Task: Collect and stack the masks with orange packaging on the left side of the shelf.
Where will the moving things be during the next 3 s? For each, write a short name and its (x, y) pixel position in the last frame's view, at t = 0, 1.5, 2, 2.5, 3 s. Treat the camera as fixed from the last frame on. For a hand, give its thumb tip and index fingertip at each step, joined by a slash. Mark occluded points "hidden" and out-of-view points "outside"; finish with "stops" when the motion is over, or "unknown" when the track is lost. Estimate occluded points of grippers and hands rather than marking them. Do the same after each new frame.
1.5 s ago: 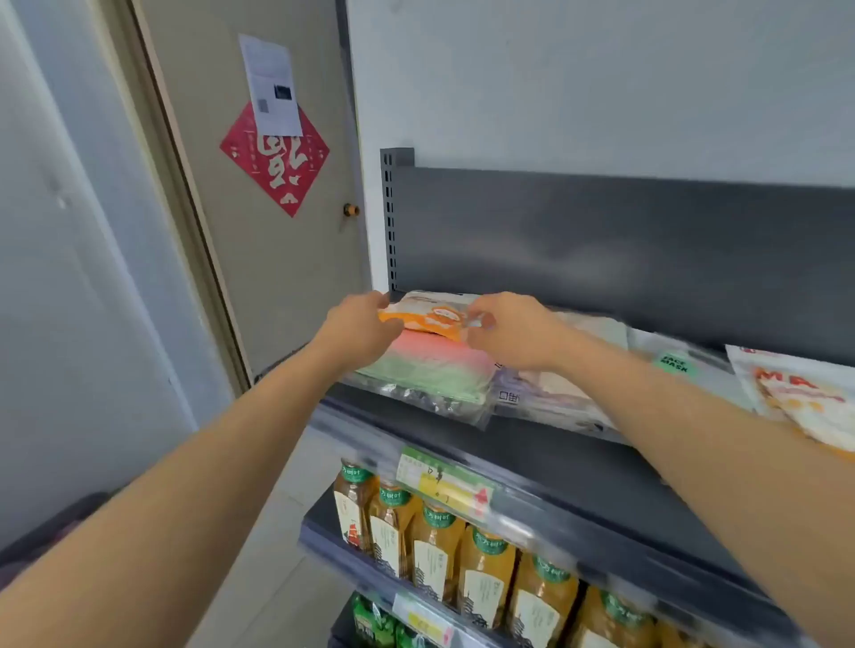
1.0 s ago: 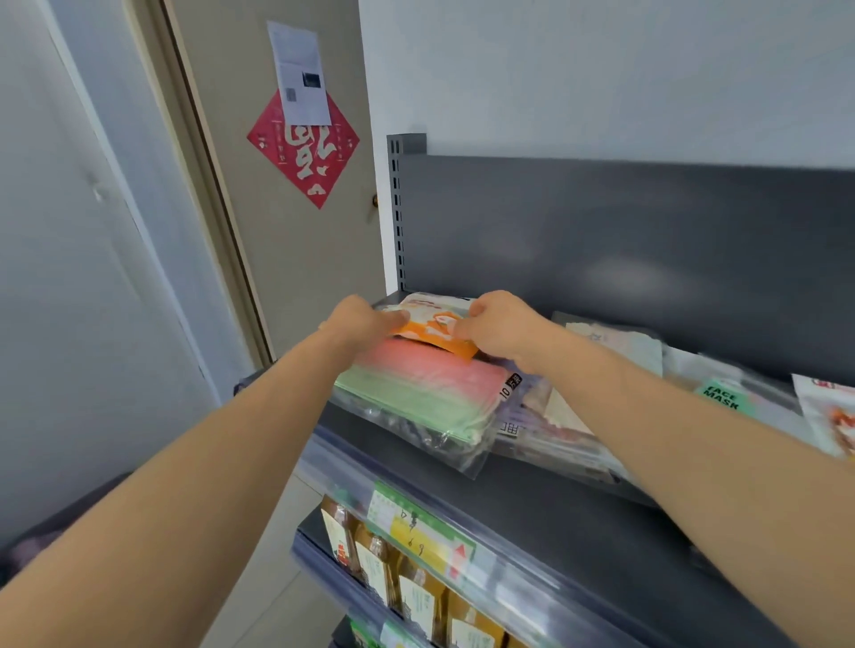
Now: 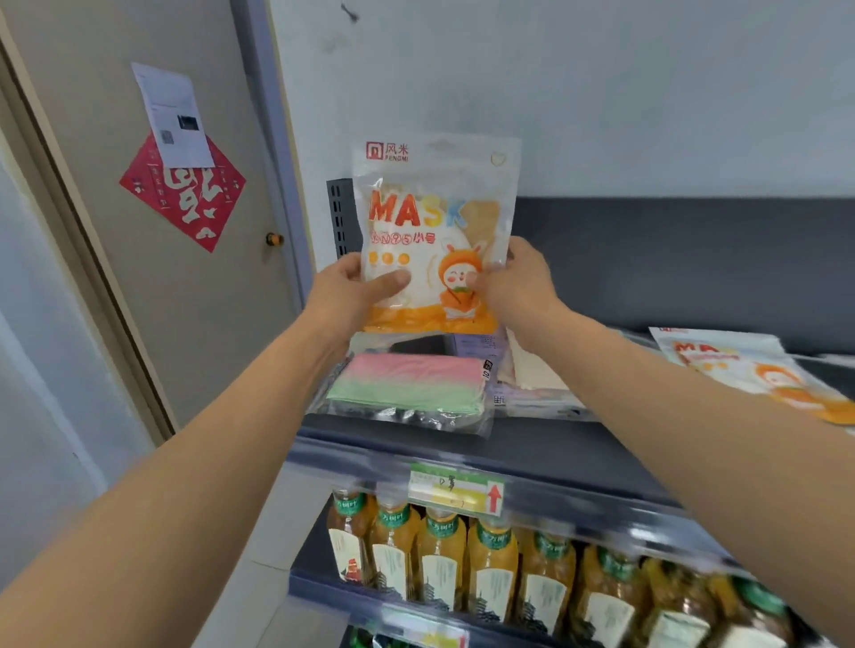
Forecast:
orange and white mask pack: (434, 238) (650, 383) (649, 372) (587, 338) (761, 298)
orange and white mask pack: (748, 371) (777, 374) outside (687, 366) outside
left hand: (411, 277)/(396, 267) (648, 375)/(591, 369) (639, 368)/(595, 360) (653, 360)/(610, 362) (829, 366)/(791, 345)
right hand: (470, 274)/(475, 248) (811, 385)/(813, 386) outside (731, 399)/(728, 393) outside

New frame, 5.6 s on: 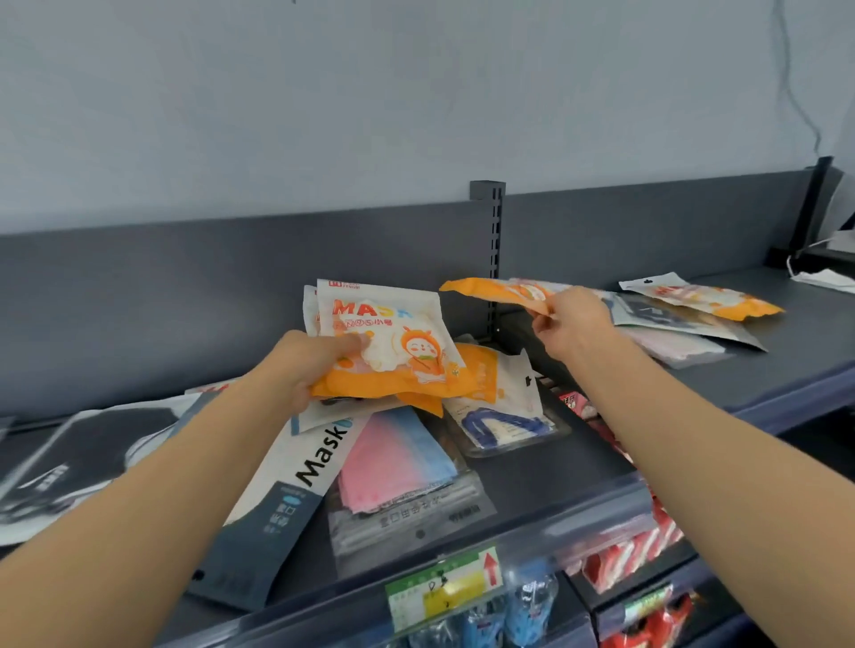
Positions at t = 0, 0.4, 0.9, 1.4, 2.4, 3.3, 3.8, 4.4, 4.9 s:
orange and white mask pack: (311, 310) (286, 332) (278, 337) (278, 336) (181, 328) (79, 401) (91, 427) (96, 438) (91, 426)
orange and white mask pack: (387, 341) (328, 349) hidden hidden hidden hidden hidden hidden hidden
orange and white mask pack: (505, 293) (408, 320) (338, 374) (367, 359) (309, 349) (49, 436) hidden hidden hidden
orange and white mask pack: (492, 377) (492, 377) (491, 376) (491, 374) (456, 333) (300, 403) (282, 416) (281, 430) (289, 444)
left hand: (374, 339)/(359, 342) (341, 356)/(336, 364) (341, 372)/(334, 373) (334, 376)/(322, 369) (264, 373)/(245, 358) (148, 433)/(165, 412) (182, 447)/(176, 436) (203, 419)/(195, 441) (226, 475)/(163, 441)
right hand: (550, 310)/(556, 296) (483, 346)/(498, 296) (433, 393)/(417, 361) (500, 372)/(520, 362) (487, 282)/(465, 277) (269, 312)/(267, 315) (266, 340)/(260, 344) (260, 383)/(325, 343) (264, 401)/(293, 396)

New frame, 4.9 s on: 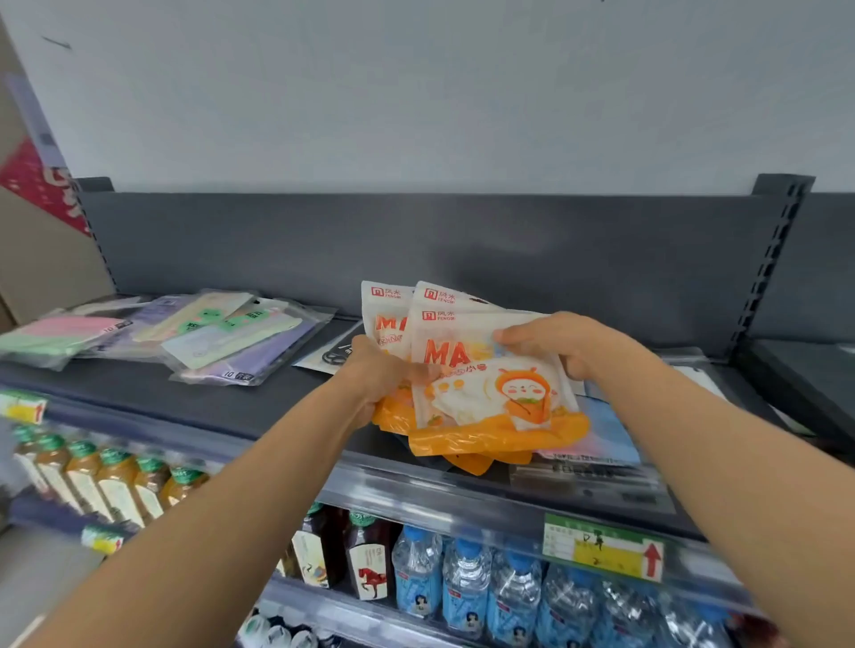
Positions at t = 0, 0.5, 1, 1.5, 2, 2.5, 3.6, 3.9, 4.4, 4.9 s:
orange and white mask pack: (386, 318) (343, 265) (148, 236) (43, 252) outside hidden hidden hidden hidden hidden
orange and white mask pack: (490, 383) (448, 339) (266, 302) (171, 304) (89, 282) outside (65, 280) (74, 308) (149, 305) (127, 306)
left hand: (453, 376)/(415, 345) (397, 341)/(381, 308) (201, 297)/(190, 264) (93, 291)/(100, 279) (28, 265)/(28, 259) outside (11, 256)/(14, 265) (31, 284)/(41, 297) (109, 282)/(117, 303) (81, 296)/(95, 291)
right hand: (486, 339)/(505, 346) (450, 299)/(458, 286) (257, 259)/(270, 239) (163, 253)/(235, 235) (74, 242)/(97, 244) outside/(2, 268) (52, 258)/(73, 267) (57, 287)/(76, 292) (131, 288)/(160, 291) (113, 283)/(137, 291)

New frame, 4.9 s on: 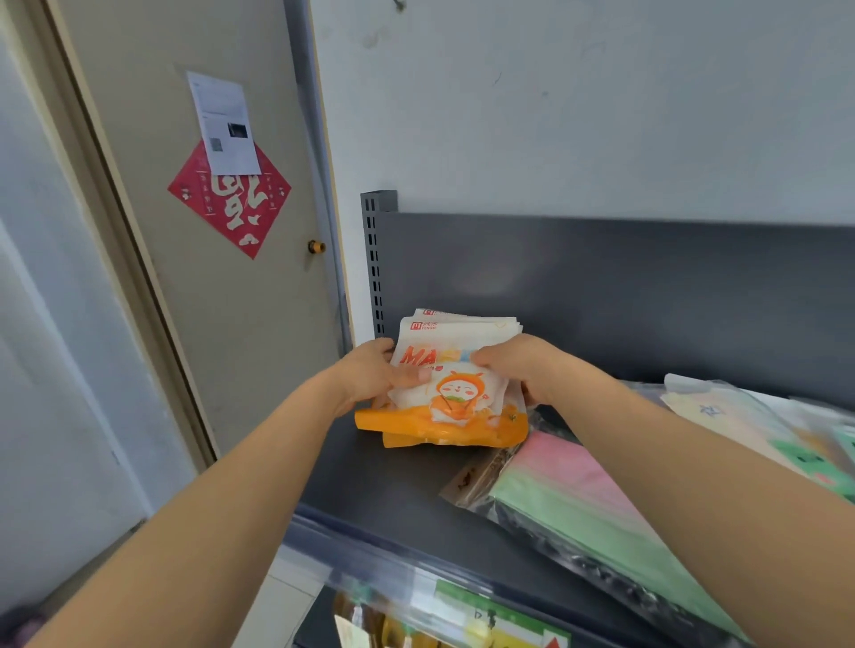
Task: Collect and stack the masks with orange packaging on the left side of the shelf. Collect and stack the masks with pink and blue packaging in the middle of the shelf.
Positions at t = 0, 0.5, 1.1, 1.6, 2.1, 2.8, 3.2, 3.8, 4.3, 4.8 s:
orange and white mask pack: (452, 381) (434, 383) (412, 435) (410, 446) (394, 448) stops
orange and white mask pack: hidden hidden (699, 465) (699, 465) (699, 465) (758, 477) (783, 483) (780, 470) (718, 385) outside
beige mask pack with green label: (741, 428) (741, 428) (741, 428) (741, 428) (741, 428) (808, 469) (834, 475) (823, 451) (804, 430) (827, 465)
left hand: (434, 376)/(416, 358) (429, 415)/(392, 346) (399, 452)/(368, 377) (378, 438)/(345, 383) (620, 449)/(606, 405) (731, 491)/(718, 484) (736, 487)/(739, 489) (772, 476)/(696, 433) (677, 364)/(697, 363) outside
right hand: (468, 356)/(481, 363) (446, 396)/(459, 382) (457, 426)/(484, 403) (454, 452)/(473, 422) (746, 493)/(749, 472) outside/(806, 496) outside outside outside outside

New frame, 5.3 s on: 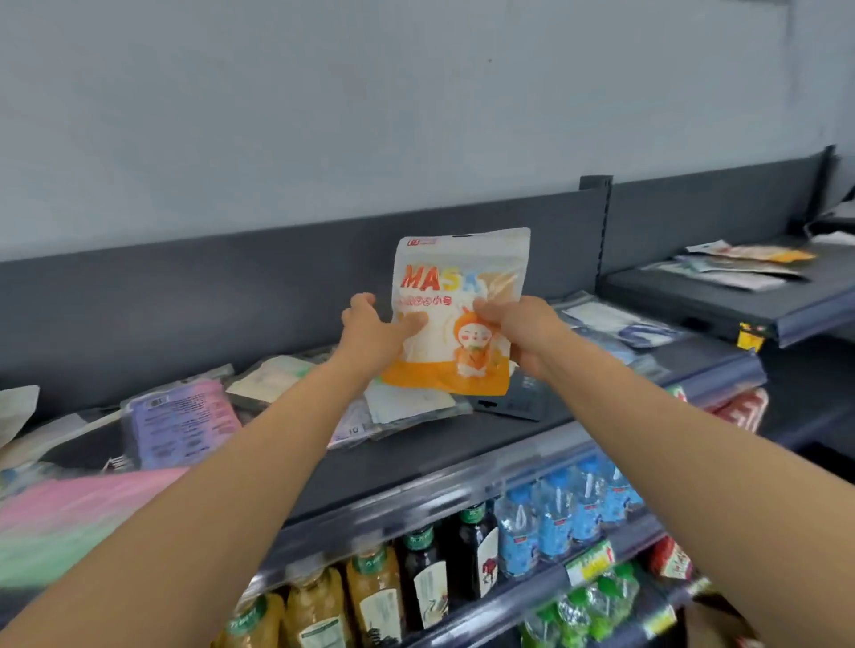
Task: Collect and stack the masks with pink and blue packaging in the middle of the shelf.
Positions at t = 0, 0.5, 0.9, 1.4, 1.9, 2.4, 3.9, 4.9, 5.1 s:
orange and white mask pack: (454, 313) (608, 298) (634, 274) (671, 244) (712, 228) (711, 230) (498, 277) (307, 309) (195, 337)
orange and white mask pack: (761, 253) (761, 253) (761, 253) (761, 253) (770, 243) (762, 256) (543, 260) (354, 312) (277, 332)
left hand: (422, 312)/(375, 295) (592, 289)/(582, 289) (612, 265)/(611, 264) (652, 236)/(650, 232) (695, 221)/(694, 219) (699, 222)/(689, 222) (505, 268)/(508, 265) (381, 327)/(352, 317) (298, 356)/(258, 345)
right hand: (472, 308)/(469, 311) (671, 316)/(659, 308) (697, 289)/(690, 286) (768, 247)/(774, 250) (791, 234)/(803, 235) (755, 244)/(773, 250) (567, 259)/(573, 263) (440, 290)/(436, 305) (398, 324)/(404, 327)

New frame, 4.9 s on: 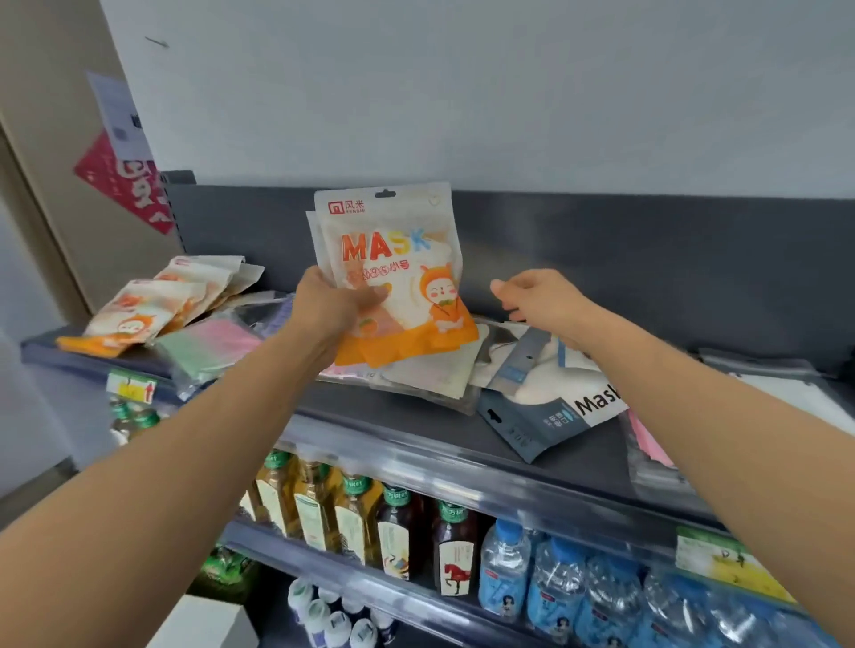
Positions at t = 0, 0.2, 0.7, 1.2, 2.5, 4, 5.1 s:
orange and white mask pack: (321, 254) (251, 252) (261, 249) (373, 252) hidden hidden hidden
orange and white mask pack: (394, 274) (330, 270) (331, 270) (434, 282) (320, 255) (124, 291) (132, 303)
left hand: (388, 291)/(365, 274) (317, 290)/(298, 273) (308, 286)/(303, 271) (413, 294)/(406, 279) (291, 272)/(289, 256) (91, 308)/(87, 285) (107, 330)/(92, 293)
right hand: (489, 280)/(499, 296) (442, 300)/(461, 308) (486, 345)/(482, 345) (549, 369)/(597, 368) (323, 269)/(324, 257) (122, 308)/(171, 283) (138, 302)/(162, 299)

